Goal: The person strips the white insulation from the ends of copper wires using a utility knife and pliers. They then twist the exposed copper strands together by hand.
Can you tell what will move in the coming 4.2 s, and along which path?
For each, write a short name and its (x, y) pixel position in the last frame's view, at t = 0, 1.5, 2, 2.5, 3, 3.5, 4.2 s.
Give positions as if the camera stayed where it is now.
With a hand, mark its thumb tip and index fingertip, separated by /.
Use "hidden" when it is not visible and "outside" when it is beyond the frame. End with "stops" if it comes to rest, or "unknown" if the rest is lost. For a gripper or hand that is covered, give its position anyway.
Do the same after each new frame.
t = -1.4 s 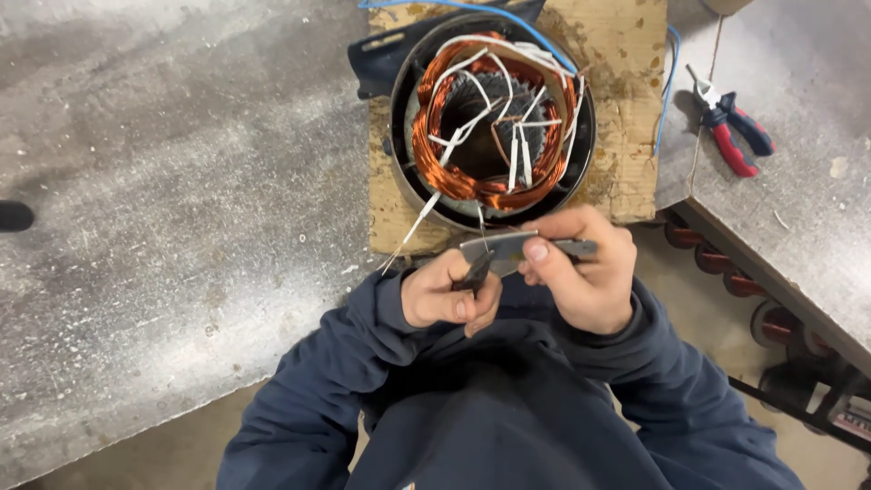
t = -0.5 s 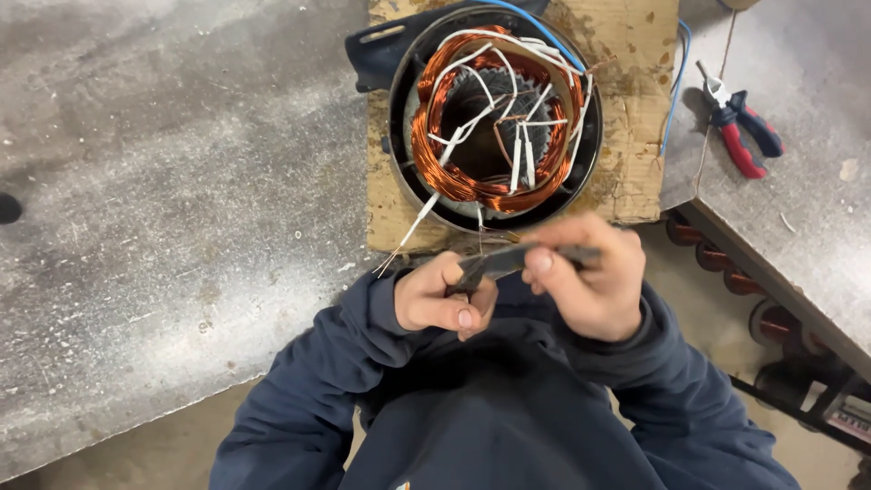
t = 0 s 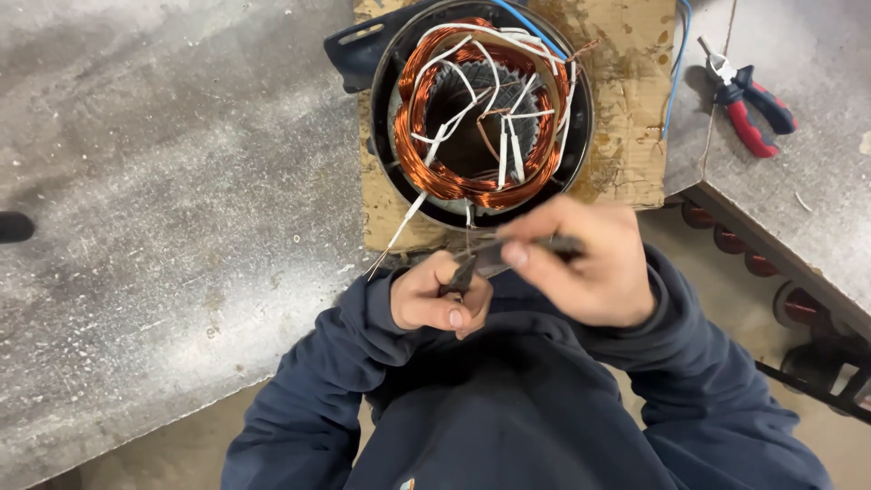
flat steel knife: (520, 252) (493, 236) (491, 228) (497, 228) (486, 239) (475, 239) (476, 222)
small dark metal pliers: (460, 279) (470, 289) (474, 290) (481, 291) (475, 290) (472, 290) (468, 290)
left hand: (468, 323)/(452, 323) (482, 328)/(459, 329) (488, 331)/(463, 332) (493, 335)/(469, 333) (488, 336)/(466, 332) (484, 334)/(460, 328) (480, 331)/(460, 328)
right hand: (511, 244)/(516, 235) (474, 206)/(488, 213) (467, 195)/(487, 203) (474, 199)/(498, 208) (462, 228)/(481, 226) (457, 231)/(465, 228) (445, 201)/(480, 202)

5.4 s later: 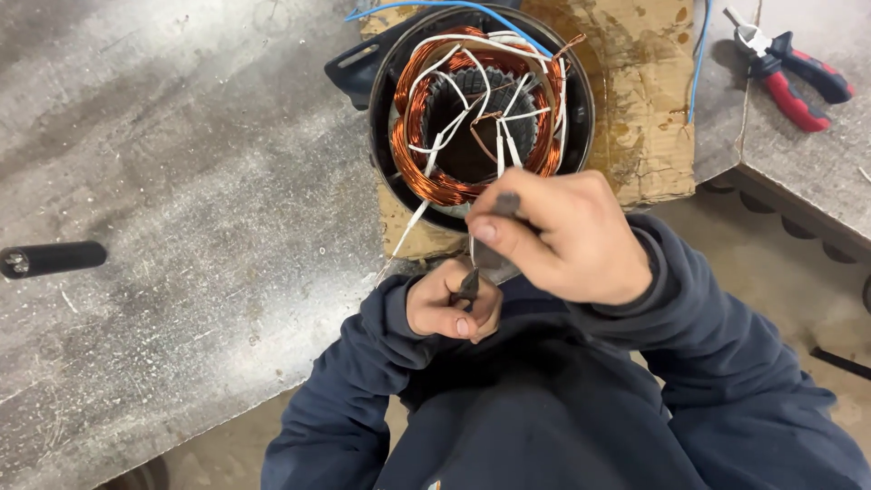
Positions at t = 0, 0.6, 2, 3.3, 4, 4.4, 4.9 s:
flat steel knife: (497, 245) (503, 240) (495, 282) (503, 256) (511, 245) (578, 247) (604, 244)
left hand: (471, 332)/(456, 324) (473, 335)/(456, 329) (459, 335)/(459, 328) (469, 338)/(462, 331) (461, 325)/(456, 321) (457, 329)/(454, 330) (499, 332)/(474, 324)
right hand: (480, 221)/(484, 217) (481, 210)/(485, 206) (504, 287)/(502, 269) (519, 256)/(509, 232) (509, 240)/(494, 223) (599, 247)/(595, 218) (612, 251)/(611, 192)

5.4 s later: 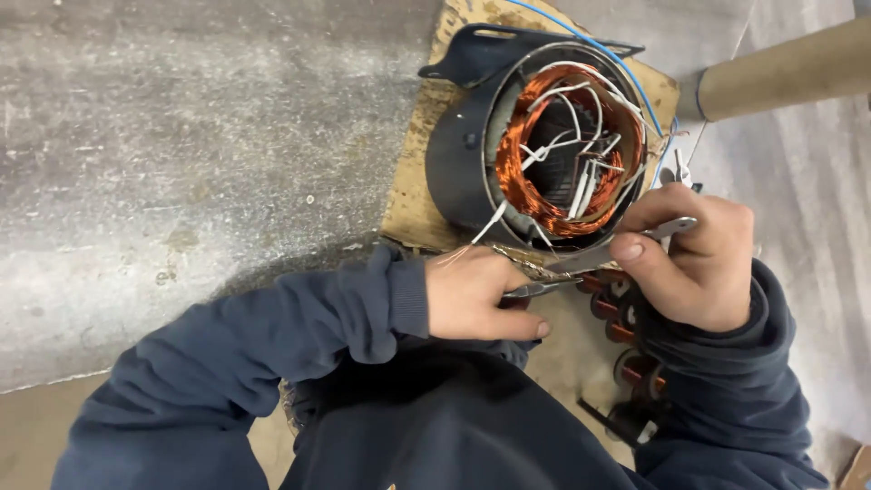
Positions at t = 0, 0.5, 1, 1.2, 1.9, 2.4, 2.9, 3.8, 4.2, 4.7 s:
flat steel knife: (619, 246) (586, 226) (573, 229) (575, 211) (588, 218) (604, 230) (602, 229) (580, 236) (582, 239) (586, 244)
right hand: (621, 230)/(630, 227) (573, 228)/(588, 211) (565, 212)/(569, 209) (572, 193)/(578, 191) (587, 210)/(591, 208) (605, 208)/(604, 208) (597, 215)/(598, 212) (568, 238)/(574, 223) (568, 239)/(574, 224) (568, 242)/(575, 231)

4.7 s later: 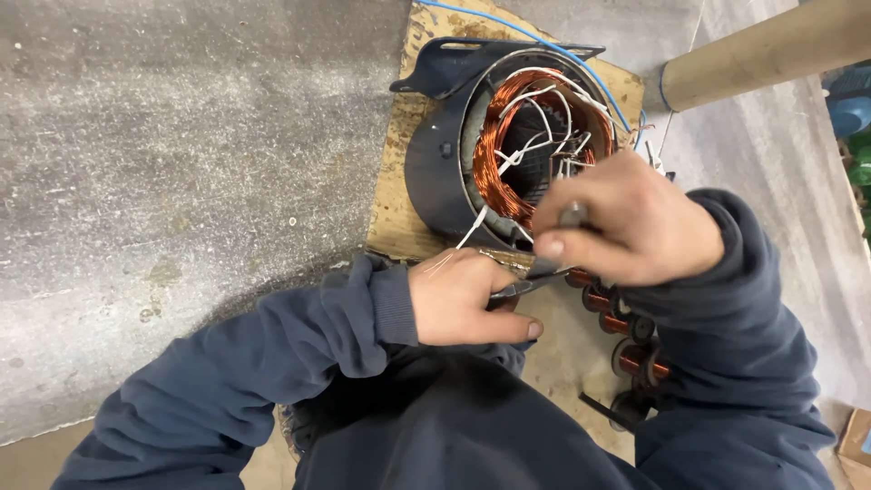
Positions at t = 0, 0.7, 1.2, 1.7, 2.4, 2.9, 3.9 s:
flat steel knife: (558, 241) (578, 220) (603, 224) (583, 219) (589, 224) (591, 230) hidden
small dark metal pliers: (514, 290) (511, 286) (509, 289) (507, 291) (509, 290) (507, 292) (493, 341)
left hand: (528, 333)/(479, 320) (526, 332)/(480, 318) (527, 334)/(477, 315) (526, 337)/(477, 316) (527, 338)/(472, 321) (528, 339)/(470, 325) (495, 364)/(461, 343)
right hand: (540, 240)/(546, 229) (577, 207)/(577, 205) (629, 200)/(608, 200) (605, 195)/(595, 197) (620, 200)/(602, 206) (614, 204)/(601, 209) (588, 334)/(569, 336)

